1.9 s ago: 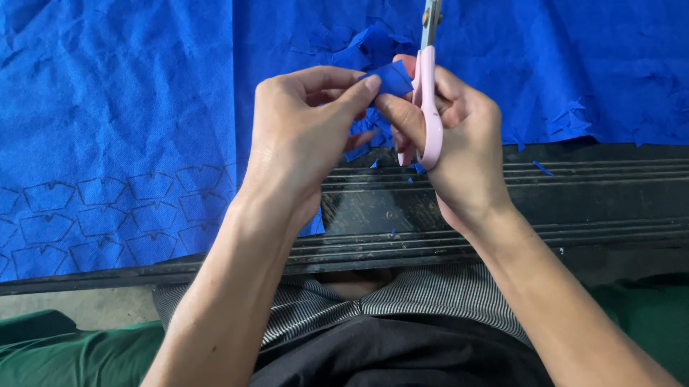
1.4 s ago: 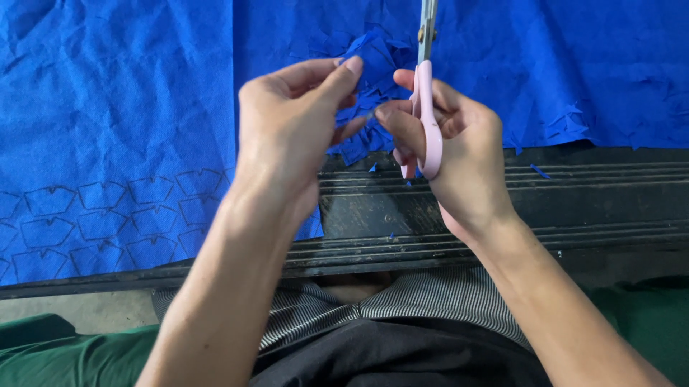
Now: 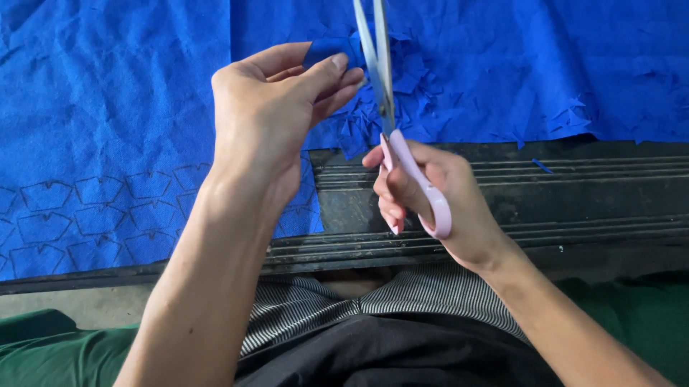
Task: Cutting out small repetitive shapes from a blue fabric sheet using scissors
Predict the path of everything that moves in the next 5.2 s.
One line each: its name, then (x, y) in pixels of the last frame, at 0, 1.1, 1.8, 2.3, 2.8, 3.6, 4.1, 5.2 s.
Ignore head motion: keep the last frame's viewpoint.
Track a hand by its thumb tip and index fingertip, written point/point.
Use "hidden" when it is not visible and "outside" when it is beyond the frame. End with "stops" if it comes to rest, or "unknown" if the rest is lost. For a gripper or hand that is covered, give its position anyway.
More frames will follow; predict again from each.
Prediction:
pink-handled scissors: (389, 123) (386, 133) (388, 135) (386, 138) (385, 141) (430, 117) (435, 113) (443, 70)
small blue fabric piece: (334, 53) (343, 54) (343, 56) (342, 58) (340, 63) (345, 78) (347, 85) hidden
left hand: (345, 59)/(322, 49) (363, 57)/(345, 64) (364, 57)/(354, 68) (364, 62)/(351, 73) (361, 65)/(350, 74) (342, 66)/(335, 60) (359, 134)/(347, 107) (373, 134)/(383, 86)
right hand: (382, 167)/(366, 169) (413, 185)/(374, 192) (404, 181)/(380, 193) (392, 183)/(382, 199) (389, 187)/(385, 202) (405, 159)/(404, 161) (413, 148)/(410, 158) (397, 113)/(410, 99)

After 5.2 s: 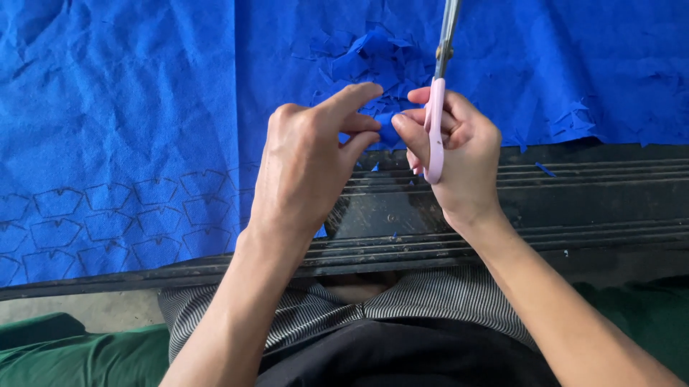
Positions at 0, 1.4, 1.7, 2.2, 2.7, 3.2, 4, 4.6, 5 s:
pink-handled scissors: (440, 73) (464, 72) (473, 66) (434, 85) (389, 133) (391, 131) (392, 133) stops
small blue fabric piece: (386, 127) (386, 129) (398, 112) (346, 76) (354, 61) (356, 63) (357, 63) (354, 67) (358, 75)
left hand: (372, 137)/(381, 90) (351, 99)/(351, 78) (402, 116)/(389, 107) (364, 75)/(355, 68) (360, 61)/(350, 61) (367, 69)/(355, 64) (370, 68)/(355, 65) (365, 71)/(355, 70) (372, 79)/(358, 75)
right hand: (396, 116)/(409, 102) (407, 118)/(423, 102) (412, 108)/(428, 92) (404, 119)/(400, 128) (393, 180)/(361, 172) (398, 178)/(363, 167) (400, 178)/(368, 172) (391, 182)/(373, 181) (401, 183)/(373, 178)

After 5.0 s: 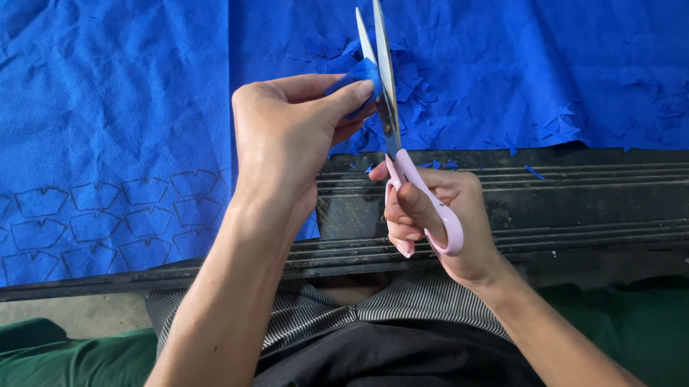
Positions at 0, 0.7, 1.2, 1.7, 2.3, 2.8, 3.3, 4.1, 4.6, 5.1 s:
small blue fabric piece: (358, 80) (342, 71) (344, 58) (351, 63) (353, 63) (354, 62) (353, 60) (350, 61) (359, 69) (361, 75)
left hand: (372, 84)/(358, 79) (355, 80)/(359, 86) (357, 71)/(331, 53) (365, 74)/(345, 94) (367, 73)/(353, 104) (368, 72)/(362, 95) (368, 72)/(360, 93) (364, 74)/(346, 89) (357, 68)/(364, 81) (362, 72)/(373, 86)
right hand: (400, 186)/(371, 181) (400, 179)/(377, 175) (401, 188)/(356, 174) (405, 185)/(355, 175) (405, 186)/(358, 172) (409, 185)/(364, 183) (400, 187)/(373, 186) (400, 182)/(378, 181) (402, 188)/(356, 180) (405, 185)/(358, 179)

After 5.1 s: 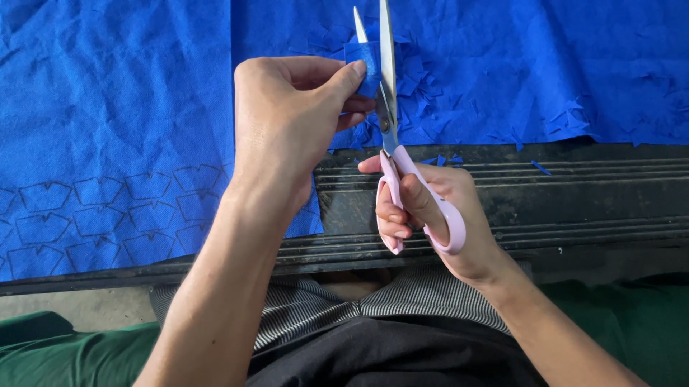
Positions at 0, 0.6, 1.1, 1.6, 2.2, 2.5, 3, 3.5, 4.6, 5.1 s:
pink-handled scissors: (390, 137) (392, 136) (392, 137) (392, 136) (392, 137) (411, 129) (394, 136) (380, 142) (386, 142) (386, 141)
small blue fabric piece: (363, 66) (363, 65) (364, 65) (363, 65) (363, 64) (356, 66) (348, 54) (350, 58) (359, 66) (355, 66)
left hand: (364, 63)/(374, 77) (365, 66)/(373, 77) (366, 63)/(374, 76) (366, 65)/(375, 78) (364, 65)/(376, 76) (354, 66)/(362, 83) (336, 77)/(339, 57) (354, 69)/(348, 56) (363, 69)/(357, 73) (363, 71)/(359, 73)
right hand: (407, 179)/(359, 173) (405, 180)/(367, 177) (399, 177)/(373, 181) (394, 179)/(374, 184) (394, 182)/(377, 183) (402, 167)/(382, 169) (397, 165)/(366, 175) (384, 183)/(355, 177) (401, 186)/(358, 178) (401, 183)/(370, 190)

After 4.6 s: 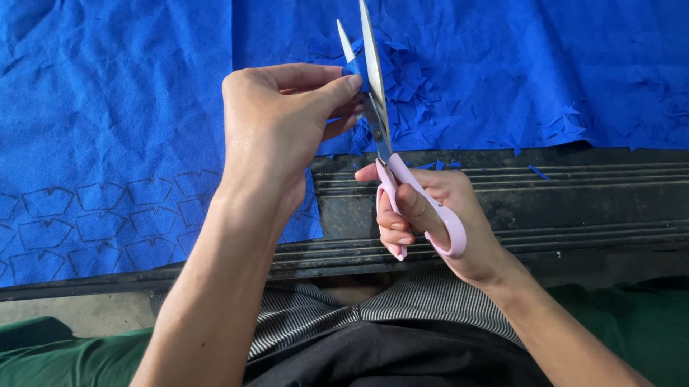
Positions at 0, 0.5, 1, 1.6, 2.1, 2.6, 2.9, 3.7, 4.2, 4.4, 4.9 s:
pink-handled scissors: (383, 146) (384, 145) (382, 145) (384, 142) (380, 142) (379, 143) (380, 141) (395, 122) (443, 51) (448, 51) (461, 50)
small blue fabric piece: (356, 72) (353, 72) (350, 63) (354, 67) (350, 62) (351, 64) (351, 64) (346, 52) (375, 97) (380, 97) (393, 87)
left hand: (360, 75)/(355, 79) (361, 78)/(356, 79) (355, 66)/(343, 62) (352, 68)/(346, 64) (354, 64)/(347, 65) (356, 67)/(347, 65) (357, 66)/(348, 65) (330, 54)/(324, 58) (379, 89)/(362, 94) (386, 105)/(363, 93) (381, 71)/(382, 101)
right hand: (398, 189)/(356, 182) (398, 185)/(368, 193) (403, 191)/(360, 191) (403, 186)/(360, 186) (397, 188)/(357, 186) (398, 187)/(359, 187) (396, 182)/(365, 190) (392, 160)/(366, 150) (391, 102)/(410, 70) (395, 100)/(412, 69) (404, 91)/(416, 68)

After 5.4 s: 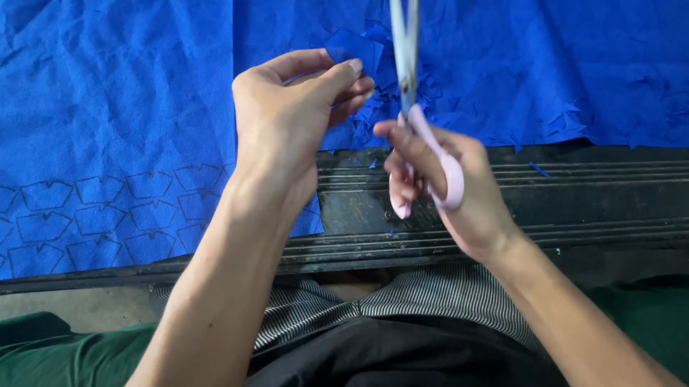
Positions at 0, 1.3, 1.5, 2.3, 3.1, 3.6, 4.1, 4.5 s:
pink-handled scissors: (408, 100) (394, 125) (395, 126) (394, 132) (457, 104) (449, 106) (454, 85) (428, 71)
small blue fabric piece: (353, 52) (361, 51) (362, 52) (363, 55) (343, 80) (333, 91) stops
left hand: (360, 59)/(336, 57) (372, 59)/(355, 64) (376, 62)/(359, 66) (376, 64)/(361, 72) (341, 87)/(342, 82) (265, 97)/(239, 60) (274, 109)/(247, 65) (276, 107)/(249, 63)
right hand: (394, 133)/(371, 133) (404, 161)/(366, 167) (405, 166)/(369, 170) (388, 166)/(372, 180) (416, 141)/(432, 127) (409, 146)/(427, 123) (408, 129)/(443, 112) (382, 130)/(433, 88)

